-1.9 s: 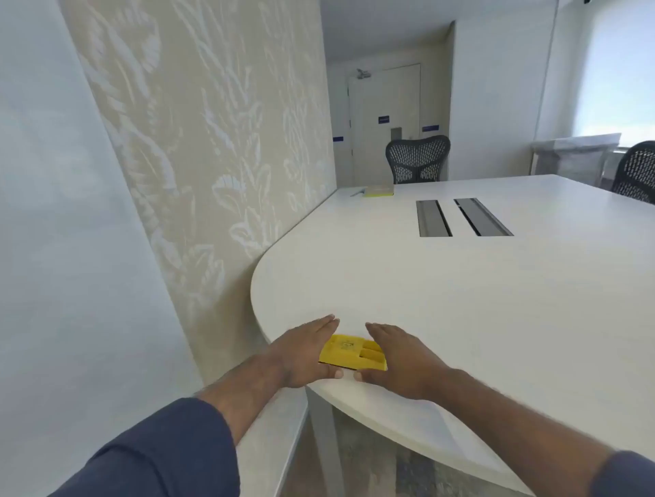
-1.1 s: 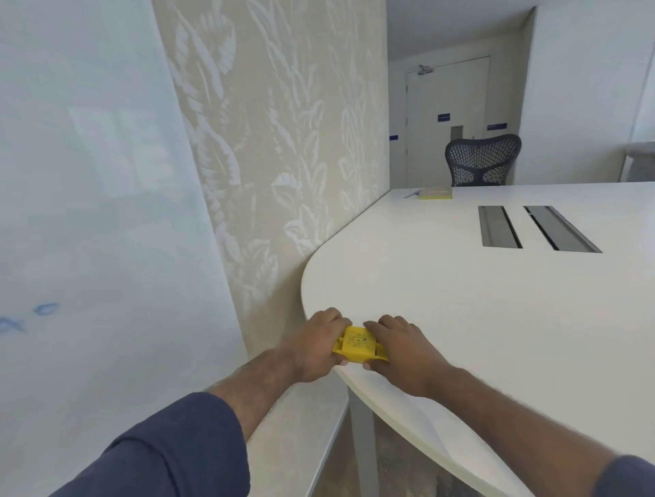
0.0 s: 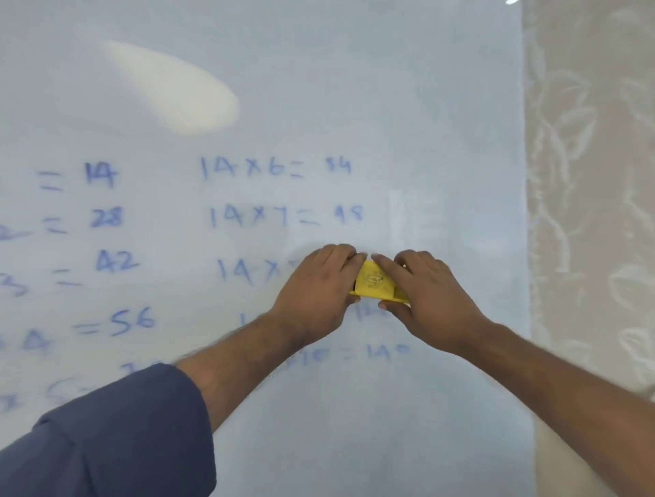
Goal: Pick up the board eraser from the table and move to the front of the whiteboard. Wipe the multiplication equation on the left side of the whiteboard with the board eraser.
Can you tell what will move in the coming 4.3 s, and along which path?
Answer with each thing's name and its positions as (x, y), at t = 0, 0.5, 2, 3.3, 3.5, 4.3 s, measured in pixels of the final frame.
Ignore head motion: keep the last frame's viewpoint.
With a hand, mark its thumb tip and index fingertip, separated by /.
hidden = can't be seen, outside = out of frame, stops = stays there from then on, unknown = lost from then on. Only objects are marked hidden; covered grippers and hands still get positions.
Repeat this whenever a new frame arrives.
yellow board eraser: (377, 282) (213, 244) outside outside outside outside
left hand: (346, 295)/(350, 254) (193, 269)/(192, 221) outside outside outside outside
right hand: (376, 299)/(373, 253) (212, 271)/(214, 220) outside outside outside outside

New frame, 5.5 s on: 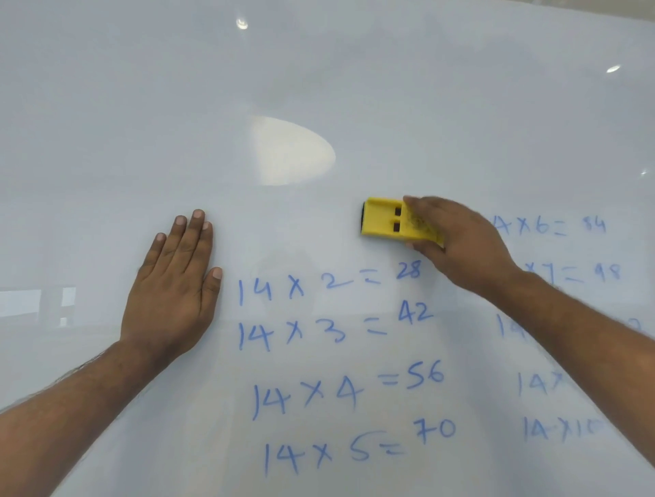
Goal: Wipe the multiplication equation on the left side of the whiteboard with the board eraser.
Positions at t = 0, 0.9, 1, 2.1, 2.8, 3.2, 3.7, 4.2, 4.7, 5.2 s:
yellow board eraser: (401, 221) (385, 245) (383, 262) (384, 232) (337, 287) (346, 251) (336, 266) (325, 293) (284, 326) (256, 321)
left hand: (210, 267)/(199, 223) (211, 280)/(197, 234) (211, 281)/(197, 235) (210, 285)/(196, 238) (207, 291)/(194, 246) (207, 294)/(194, 249) (206, 301)/(193, 255) (203, 312)/(191, 266) (200, 329)/(187, 282) (200, 346)/(187, 299)
right hand: (413, 242)/(410, 197) (394, 269)/(395, 224) (392, 284)/(393, 238) (386, 262)/(397, 219) (348, 305)/(342, 261) (352, 272)/(355, 227) (341, 281)/(336, 237) (336, 306)/(324, 262) (301, 335)/(284, 290) (271, 336)/(258, 288)

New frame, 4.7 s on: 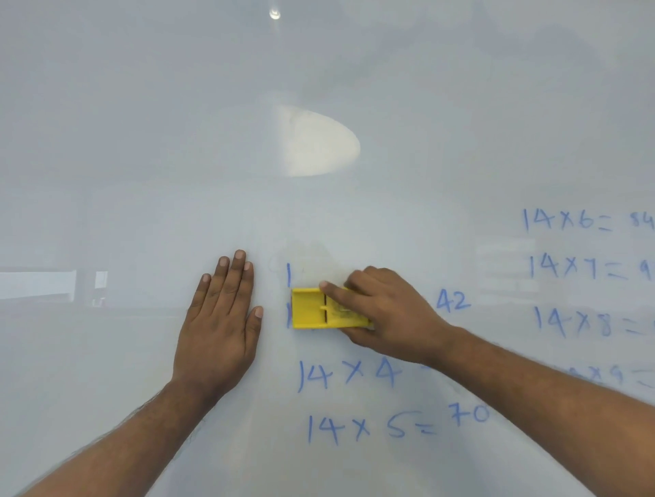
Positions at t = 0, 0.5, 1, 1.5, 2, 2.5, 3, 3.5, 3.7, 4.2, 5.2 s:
yellow board eraser: (330, 308) (304, 302) (316, 285) (328, 285) (333, 288) (363, 285) (415, 285) (453, 309) (450, 295) (480, 298) (464, 388)
left hand: (252, 307)/(240, 264) (252, 323)/(239, 279) (250, 330)/(238, 286) (251, 335)/(239, 291) (254, 338)/(242, 292) (275, 314)/(263, 270) (276, 323)/(264, 279) (275, 337)/(262, 292) (275, 340)/(262, 294) (274, 345)/(261, 299) (272, 354)/(261, 308)
right hand: (345, 317)/(330, 275) (318, 317)/(306, 272) (325, 310)/(319, 265) (339, 302)/(335, 258) (342, 305)/(336, 263) (376, 295)/(367, 254) (424, 299)/(418, 260) (465, 324)/(456, 284) (460, 314)/(456, 273) (487, 320)/(487, 276) (477, 393)/(461, 352)

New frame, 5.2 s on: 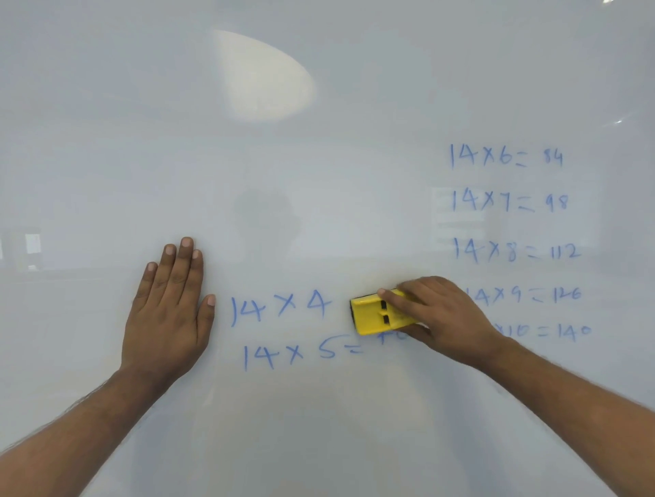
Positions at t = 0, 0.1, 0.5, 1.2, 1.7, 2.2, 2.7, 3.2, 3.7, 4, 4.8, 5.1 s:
yellow board eraser: (386, 312) (389, 290) (386, 315) (357, 297) (323, 315) (301, 326) (268, 326) (248, 298) (267, 288) (284, 377) (303, 296) (321, 378)
left hand: (203, 292)/(187, 248) (203, 293)/(185, 249) (202, 296)/(186, 251) (200, 301)/(184, 257) (200, 302)/(184, 259) (198, 304)/(184, 262) (196, 312)/(183, 269) (193, 319)/(182, 276) (191, 325)/(179, 282) (190, 327)/(178, 284) (190, 339)/(176, 298) (191, 342)/(175, 300)
right hand: (397, 315)/(385, 281) (400, 299)/(392, 264) (397, 321)/(383, 289) (365, 298)/(355, 263) (338, 319)/(319, 285) (316, 325)/(302, 288) (281, 333)/(266, 296) (262, 318)/(252, 276) (274, 299)/(274, 257) (305, 371)/(281, 343) (310, 311)/(309, 272) (336, 380)/(318, 353)

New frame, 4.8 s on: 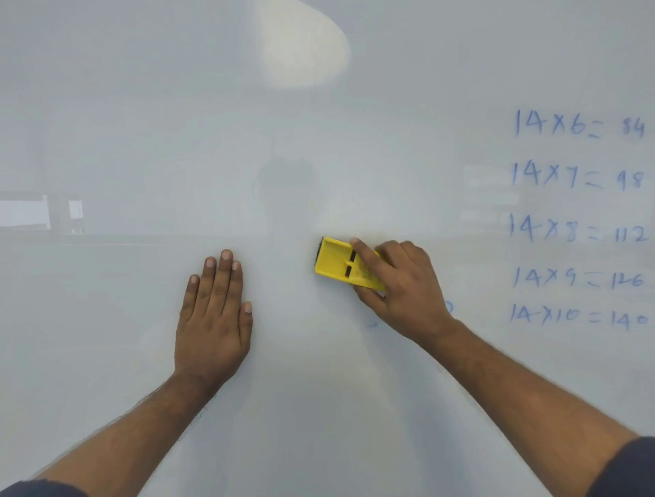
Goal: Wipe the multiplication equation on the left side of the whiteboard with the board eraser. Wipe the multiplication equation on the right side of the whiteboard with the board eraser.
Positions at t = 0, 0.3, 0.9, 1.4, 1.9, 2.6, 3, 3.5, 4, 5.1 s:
yellow board eraser: (350, 264) (364, 345) (419, 337) (433, 324) (474, 299) (503, 294) (565, 201) (545, 131) (573, 129) (609, 129)
left hand: (239, 300)/(227, 259) (241, 303)/(226, 261) (241, 305)/(226, 263) (244, 309)/(225, 267) (281, 305)/(260, 260) (382, 276)/(366, 228) (454, 179)/(443, 128) (477, 137)/(470, 95) (495, 129)/(486, 86) (497, 150)/(490, 107)
right hand: (357, 280)/(358, 240) (378, 348)/(362, 321) (432, 341)/(418, 314) (443, 339)/(438, 306) (479, 317)/(483, 277) (510, 308)/(512, 266) (557, 211)/(560, 179) (528, 141)/(536, 113) (553, 140)/(559, 110) (593, 142)/(600, 112)

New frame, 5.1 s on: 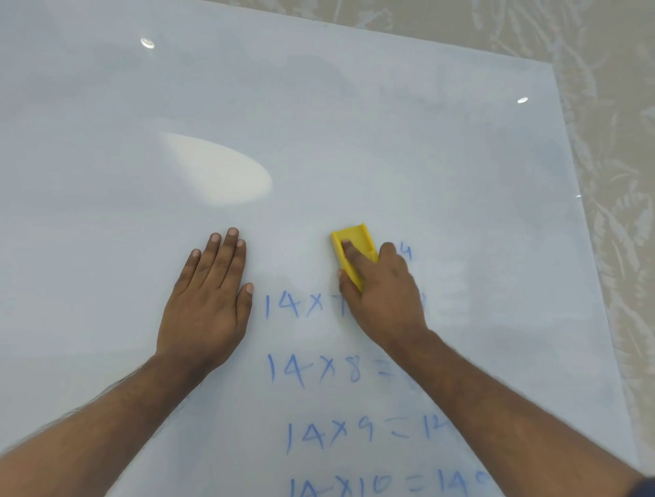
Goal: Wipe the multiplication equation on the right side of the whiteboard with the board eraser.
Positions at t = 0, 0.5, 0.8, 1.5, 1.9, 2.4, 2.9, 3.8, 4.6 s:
yellow board eraser: (357, 256) (394, 257) (425, 282) (435, 282) (452, 327) (451, 335) (409, 348) (342, 344) (356, 320)
left hand: (242, 284)/(231, 241) (240, 291)/(229, 248) (238, 296)/(227, 253) (237, 308)/(225, 264) (235, 318)/(222, 273) (232, 329)/(220, 283) (230, 336)/(220, 289) (224, 345)/(217, 297) (213, 346)/(202, 298)
right hand: (342, 271)/(348, 241) (377, 272)/(383, 243) (412, 294)/(416, 263) (417, 290)/(423, 261) (437, 337)/(439, 306) (439, 348)/(442, 316) (403, 362)/(398, 327) (338, 368)/(331, 330) (350, 343)/(344, 305)

